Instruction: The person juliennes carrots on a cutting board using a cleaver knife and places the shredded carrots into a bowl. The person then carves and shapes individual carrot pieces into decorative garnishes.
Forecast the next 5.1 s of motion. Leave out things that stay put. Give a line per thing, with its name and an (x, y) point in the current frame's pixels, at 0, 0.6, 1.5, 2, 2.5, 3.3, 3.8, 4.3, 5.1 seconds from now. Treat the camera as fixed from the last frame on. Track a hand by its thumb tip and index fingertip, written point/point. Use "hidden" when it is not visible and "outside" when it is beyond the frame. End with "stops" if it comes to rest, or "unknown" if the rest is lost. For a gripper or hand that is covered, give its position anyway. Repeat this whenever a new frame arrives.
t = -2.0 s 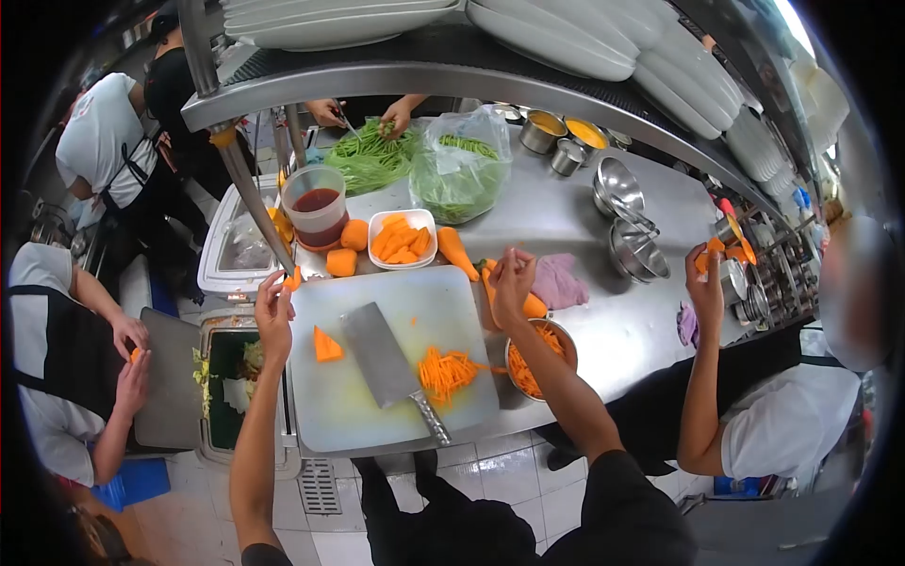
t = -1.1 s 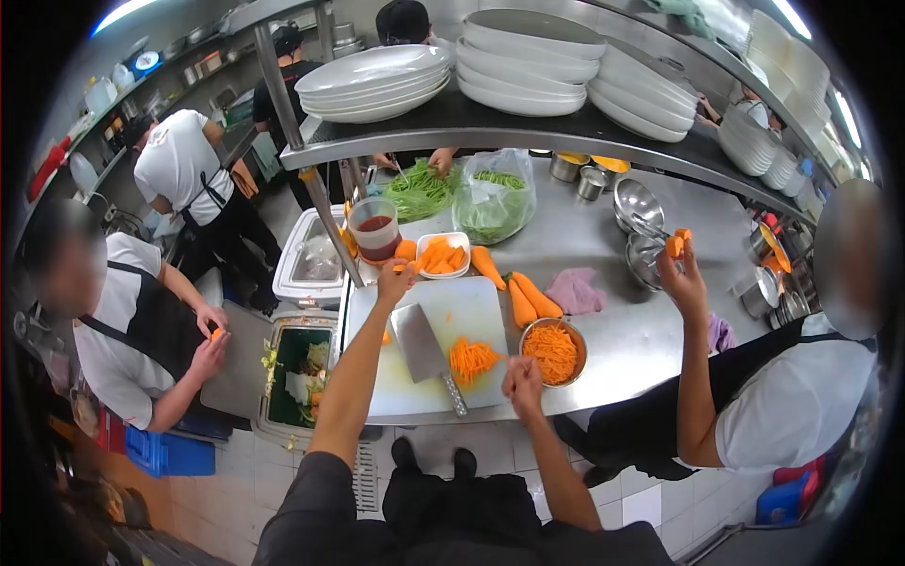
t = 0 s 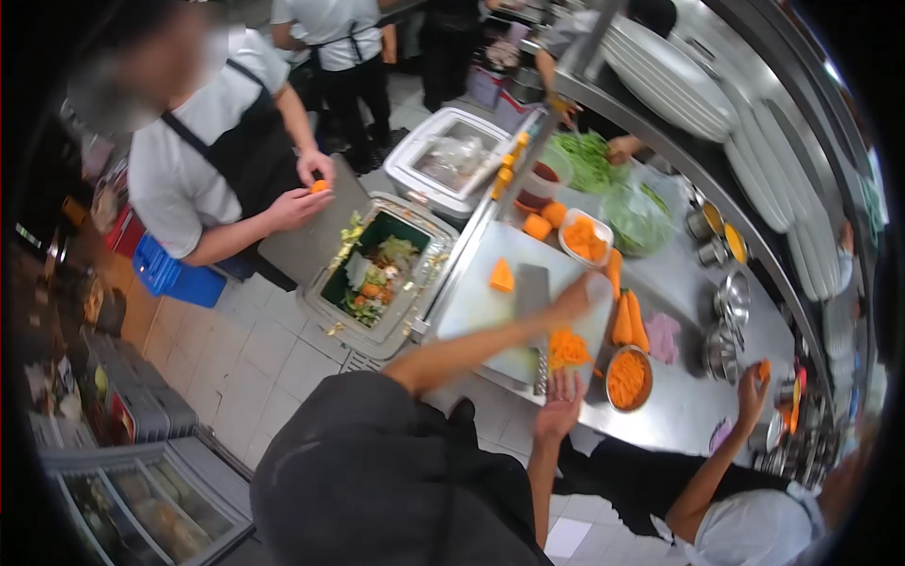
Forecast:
left hand: (604, 293)/(604, 272) (515, 274)/(529, 257) (493, 265)/(524, 295) (408, 231)/(394, 214) (419, 311)/(427, 320) (387, 337)/(389, 353) (372, 330)/(373, 340) (396, 322)/(403, 332) (415, 324)/(422, 320)
right hand: (584, 383)/(576, 369) (523, 262)/(532, 235) (474, 319)/(503, 296) (473, 319)/(464, 305) (459, 336)/(448, 353) (435, 293)/(444, 290) (447, 371)/(451, 382) (539, 370)/(550, 370) (528, 366)/(535, 362)

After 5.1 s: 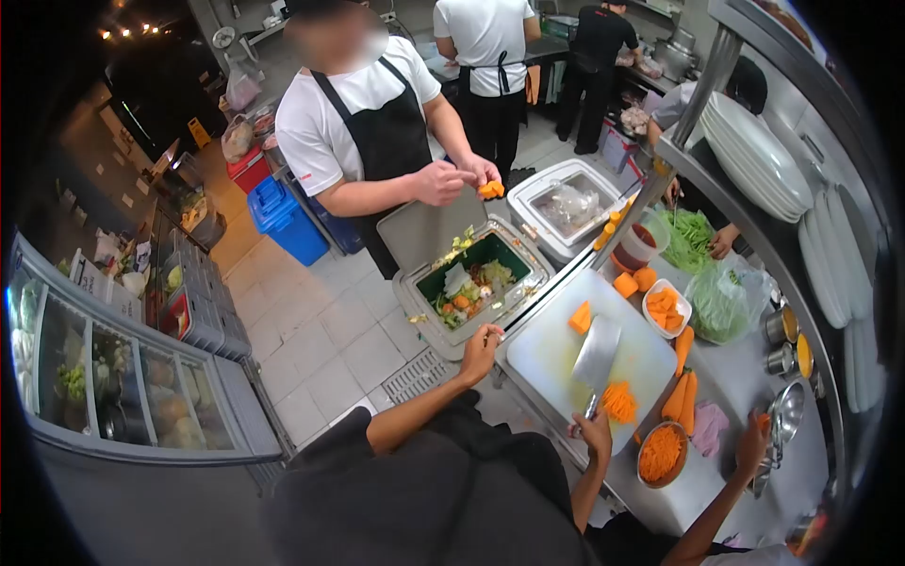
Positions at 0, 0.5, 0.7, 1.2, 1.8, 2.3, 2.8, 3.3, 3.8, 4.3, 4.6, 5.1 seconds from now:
steel cleaver: (597, 352) (598, 347) (630, 359) (593, 378) (602, 378) (615, 390) (602, 366) (632, 398) (603, 366) (602, 365) (602, 366) (598, 379)
carrot wedge: (580, 318) (580, 318) (580, 318) (584, 324) (589, 305) (587, 305) (583, 297) stops
carved wing-shaped carrot garnish: hidden hidden hidden hidden hidden hidden hidden hidden hidden (666, 316) (679, 292) (533, 249)
left hand: (493, 331)/(500, 330) (512, 289)/(516, 291) (530, 273)/(532, 275) (583, 331)/(600, 313) (609, 293)/(611, 288) (602, 302)/(605, 292) (593, 336)/(600, 326) (613, 330)/(616, 319) (679, 297)/(677, 290) (680, 312)/(688, 307) (696, 272)/(700, 280) (533, 243)/(538, 227)
right hand: (577, 406)/(585, 405) (596, 386)/(593, 381) (603, 403)/(613, 394) (566, 416)/(572, 416) (583, 404)/(585, 407) (592, 415)/(592, 422) (578, 396)/(591, 394) (611, 427)/(624, 420) (569, 414)/(585, 403) (569, 413)/(582, 402) (570, 413)/(583, 402) (585, 408)/(599, 403)

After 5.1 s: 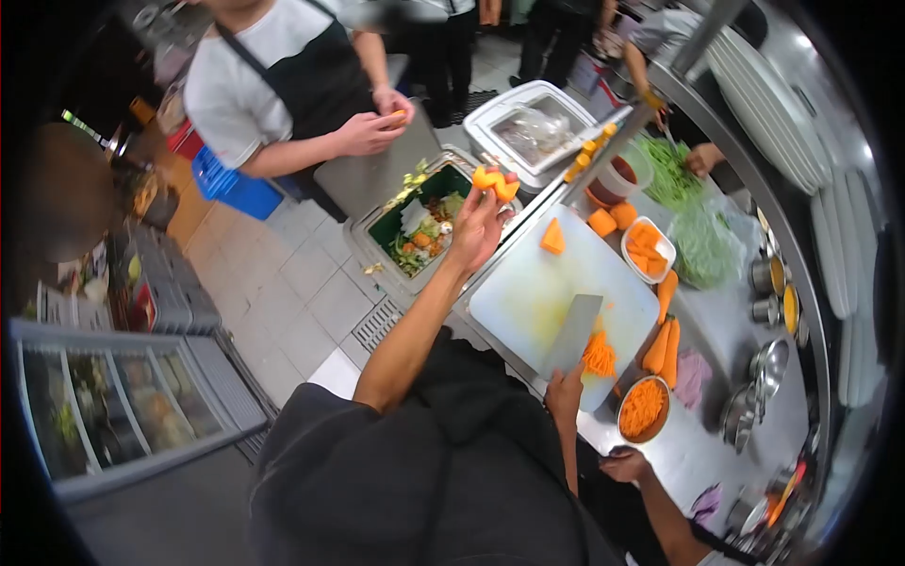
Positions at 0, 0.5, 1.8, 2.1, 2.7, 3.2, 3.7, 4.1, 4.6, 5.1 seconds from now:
carved wing-shaped carrot garnish: (495, 183) (448, 226) (524, 87) stops
left hand: (489, 186)/(494, 166) (439, 241)/(433, 218) (474, 336)/(475, 306) (476, 336)/(473, 304) (474, 323)/(473, 306) (477, 306)/(476, 302) (483, 308)/(483, 299) (491, 295)/(490, 287) (532, 51)/(532, 69) (518, 40)/(522, 53)

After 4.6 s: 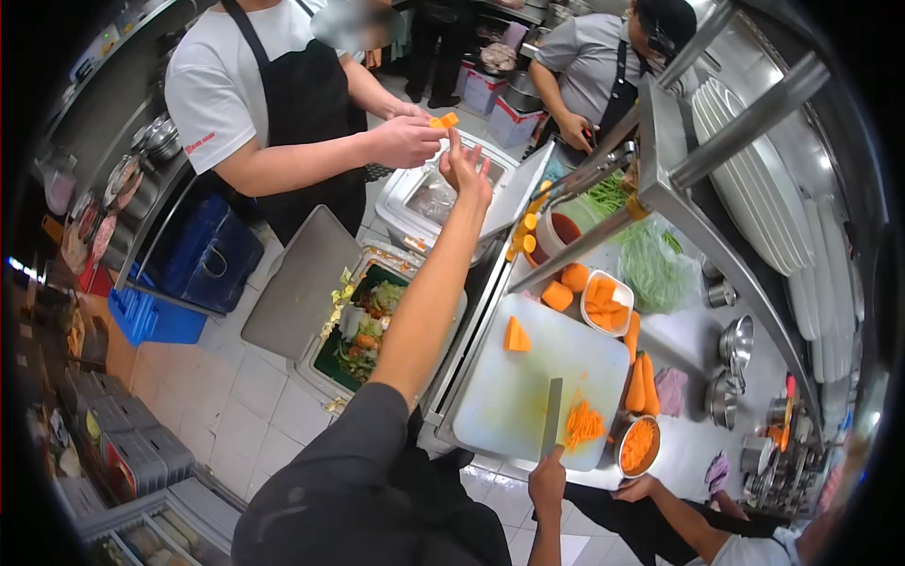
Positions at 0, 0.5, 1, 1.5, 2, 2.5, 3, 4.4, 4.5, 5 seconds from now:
steel cleaver: (552, 416) (551, 417) (552, 416) (555, 418) (550, 420) (551, 423) (549, 408) (615, 467) stops
pile of julienned carrot: (583, 424) (583, 424) (583, 424) (583, 424) (583, 424) (583, 424) (583, 424) (583, 424) (593, 429) (596, 437)
carved wing-shaped carrot garnish: (444, 122) (444, 122) (419, 104) (421, 105) (338, 172) (201, 437) (575, 315) hidden hidden hidden
left hand: (451, 126)/(449, 140) (423, 102)/(430, 116) (416, 90)/(420, 98) (411, 104)/(410, 98) (347, 196)/(232, 157) (234, 444)/(117, 351) (584, 326)/(582, 331) (580, 436)/(576, 396) (596, 431)/(594, 395) (618, 397)/(618, 390)
right hand: (544, 456)/(552, 446) (542, 457)/(552, 446) (543, 456)/(553, 446) (549, 456)/(561, 443) (549, 456)/(560, 442) (550, 455)/(561, 438) (544, 455)/(552, 434) (596, 492)/(608, 487) (592, 485)/(603, 477) (593, 504)/(603, 492)

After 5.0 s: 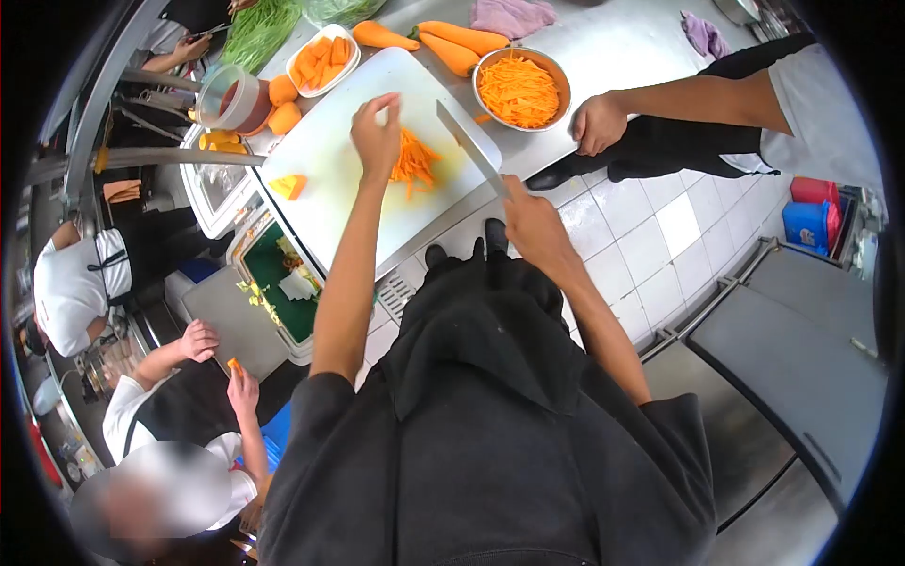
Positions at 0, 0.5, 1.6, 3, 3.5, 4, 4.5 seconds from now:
steel cleaver: (470, 146) (538, 182) (507, 161) (484, 140) (452, 158) (473, 144) (453, 148)
pile of julienned carrot: (413, 158) (413, 158) (413, 158) (413, 158) (381, 154) (394, 174) (394, 174)
left hand: (397, 97)/(395, 91) (476, 122)/(470, 111) (403, 144)/(395, 147) (395, 150)/(384, 154) (440, 161)/(412, 132) (304, 80)/(315, 74) (289, 105)/(286, 111)
right hand: (512, 207)/(509, 182) (554, 237)/(557, 220) (531, 208)/(531, 196) (506, 183)/(505, 168) (468, 194)/(469, 179) (493, 183)/(496, 164) (476, 177)/(475, 161)

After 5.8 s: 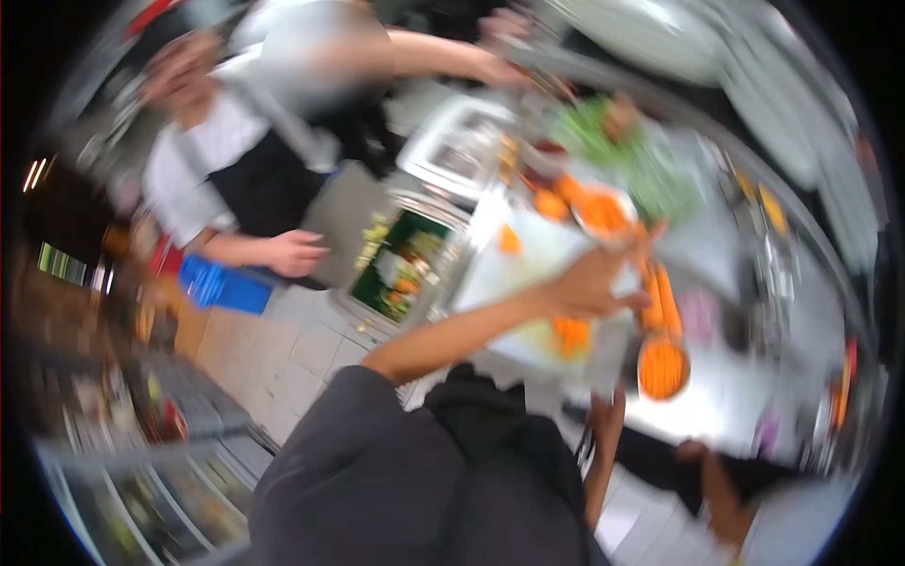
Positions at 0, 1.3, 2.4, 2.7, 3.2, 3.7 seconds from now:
steel cleaver: (609, 361) (580, 351) (663, 416) (667, 441) (670, 427) (678, 435)
pile of julienned carrot: (571, 334) (582, 326) (663, 374) hidden hidden hidden
left hand: (652, 304)/(655, 232) (599, 338)/(599, 304) (683, 373)/(689, 362) (697, 354)/(696, 350) (662, 369)/(668, 362) (693, 358)/(697, 346)
right hand: (593, 393)/(603, 376) (564, 367)/(570, 367) (645, 427)/(646, 429) (647, 454)/(648, 454) (652, 444)/(651, 443) (659, 452)/(659, 450)

